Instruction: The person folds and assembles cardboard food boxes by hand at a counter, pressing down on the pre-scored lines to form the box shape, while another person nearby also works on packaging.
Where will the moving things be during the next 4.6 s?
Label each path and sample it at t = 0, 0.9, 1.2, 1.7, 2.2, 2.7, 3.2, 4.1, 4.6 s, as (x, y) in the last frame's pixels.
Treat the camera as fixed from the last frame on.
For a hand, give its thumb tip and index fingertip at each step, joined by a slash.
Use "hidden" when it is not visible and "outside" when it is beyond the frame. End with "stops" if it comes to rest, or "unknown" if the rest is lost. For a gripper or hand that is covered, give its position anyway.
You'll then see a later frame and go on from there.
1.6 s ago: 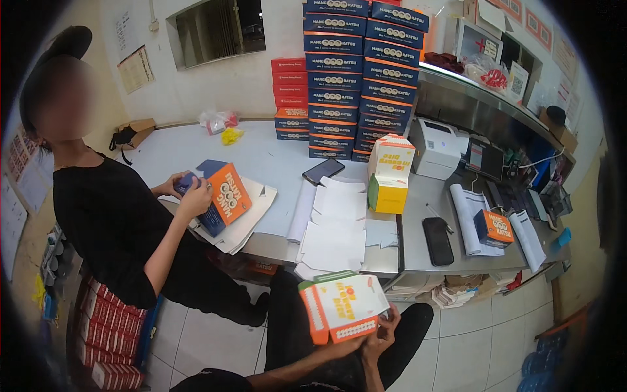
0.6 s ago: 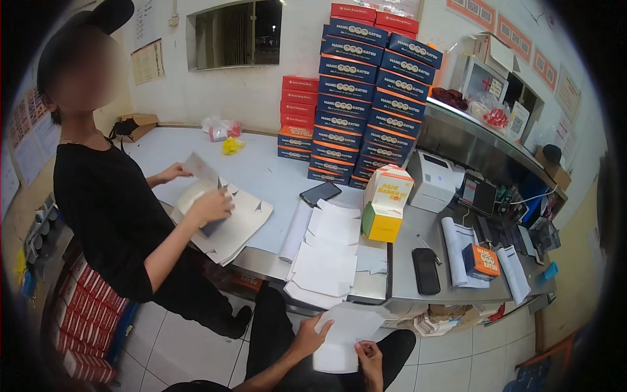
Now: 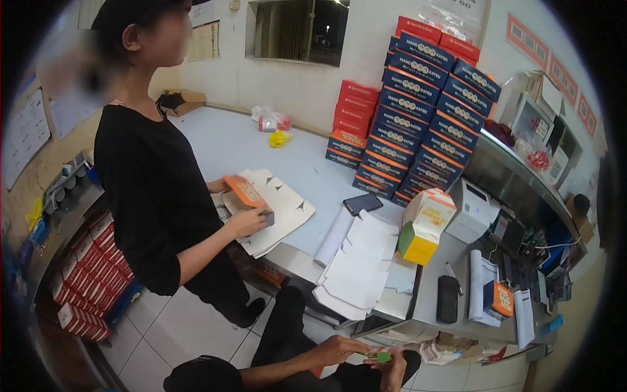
yellow, orange and green printed cardboard food box: (370, 359) (364, 359) (380, 350) (383, 343) (363, 333) (355, 349) (361, 339) (359, 336) (361, 332)
left hand: (358, 353)/(372, 348) (357, 351)/(356, 351) (361, 348)/(361, 348) (354, 337)/(357, 335) (348, 322)/(346, 316) (360, 314)/(350, 318) (363, 340)/(363, 338) (359, 345)/(360, 341) (358, 341)/(361, 337)
right hand: (393, 349)/(383, 351) (373, 352)/(375, 348) (367, 349)/(372, 345) (366, 339)/(369, 336) (355, 342)/(372, 334) (382, 344)/(389, 340) (378, 345)/(379, 342) (371, 348)/(375, 348) (368, 350)/(375, 346)

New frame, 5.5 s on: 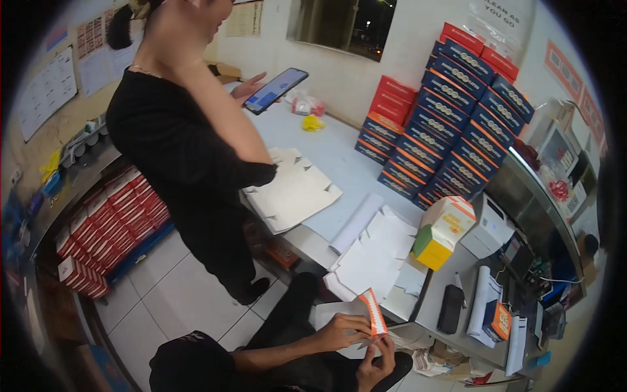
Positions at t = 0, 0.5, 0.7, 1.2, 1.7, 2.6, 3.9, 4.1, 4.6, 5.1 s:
yellow, orange and green printed cardboard food box: (361, 316) (373, 323) (375, 326) (391, 332) (389, 321) (361, 361) (373, 348) (417, 317) (454, 238) (450, 224)
left hand: (367, 337)/(370, 331) (357, 340)/(358, 338) (355, 345)/(359, 341) (364, 341)/(365, 338) (370, 338)/(375, 326) (361, 326)/(366, 318) (348, 330)/(360, 320) (381, 323)/(397, 290) (435, 253)/(431, 227) (442, 229)/(430, 208)
right hand: (372, 344)/(376, 338) (366, 346)/(370, 343) (366, 347)/(368, 344) (372, 350)/(375, 346) (370, 335)/(377, 327) (370, 344)/(370, 345) (368, 337)/(371, 336) (406, 313)/(410, 310) (441, 245)/(458, 239) (445, 228)/(456, 229)

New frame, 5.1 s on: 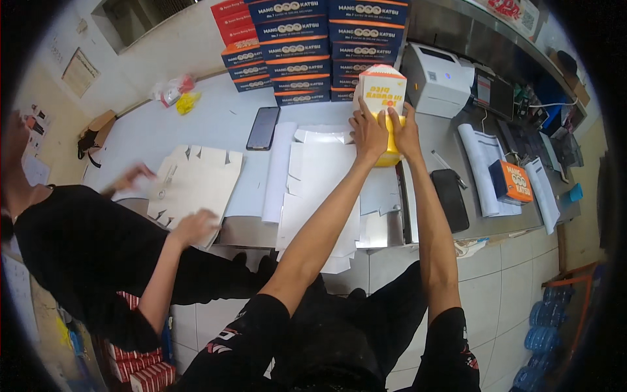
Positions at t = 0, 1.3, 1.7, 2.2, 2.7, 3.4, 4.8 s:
yellow, orange and green box blank with white inside: (315, 191) (315, 191) (315, 191) (330, 188) (329, 192) (334, 308) (366, 320)
left hand: (384, 114)/(355, 98) (381, 115)/(355, 108) (379, 118)/(352, 109) (335, 253)/(345, 209) (337, 250)/(340, 243) (368, 336)/(373, 332) (352, 316)/(357, 313)
right hand: (388, 110)/(404, 103) (390, 113)/(397, 108) (385, 115)/(391, 114) (407, 154)/(417, 142) (381, 283)/(387, 250) (413, 328)/(416, 322) (389, 317)/(394, 314)

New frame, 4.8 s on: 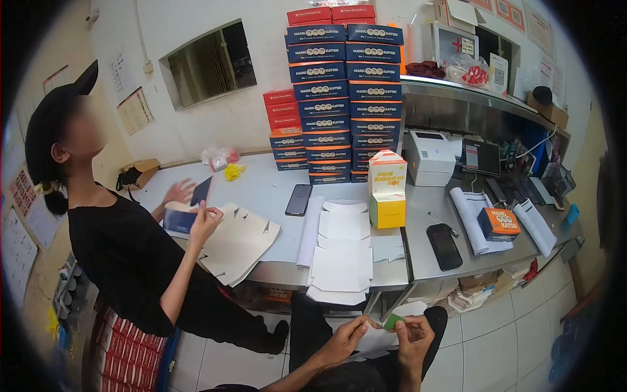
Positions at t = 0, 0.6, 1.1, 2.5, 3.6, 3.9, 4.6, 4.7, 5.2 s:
yellow, orange and green box blank with white inside: (380, 331) (379, 329) (373, 327) (390, 299) (390, 301) (381, 292) (390, 305) (378, 312) (391, 305)
left hand: (368, 326)/(372, 326) (361, 320)/(361, 315) (355, 314)/(355, 313) (370, 315)/(371, 312) (382, 317)/(379, 316) (377, 309)/(373, 300) (370, 297)/(367, 294) (363, 297)/(361, 298) (376, 315)/(376, 312)
right hand: (398, 323)/(402, 322) (388, 324)/(392, 324) (384, 322)/(389, 322) (385, 321)/(388, 320) (388, 317)/(390, 311) (372, 323)/(379, 301) (417, 297)/(431, 283) (411, 301)/(423, 290) (381, 314)/(386, 308)

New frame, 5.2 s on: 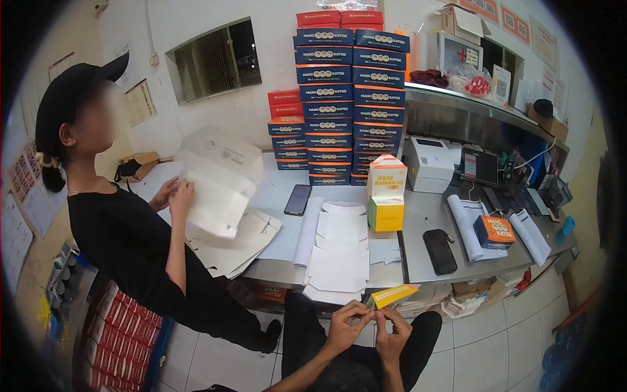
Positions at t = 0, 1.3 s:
yellow, orange and green box blank with white inside: (387, 306) (376, 320)
left hand: (371, 315)/(371, 312) (359, 302)/(346, 312)
right hand: (377, 315)/(381, 308) (404, 309)/(407, 302)

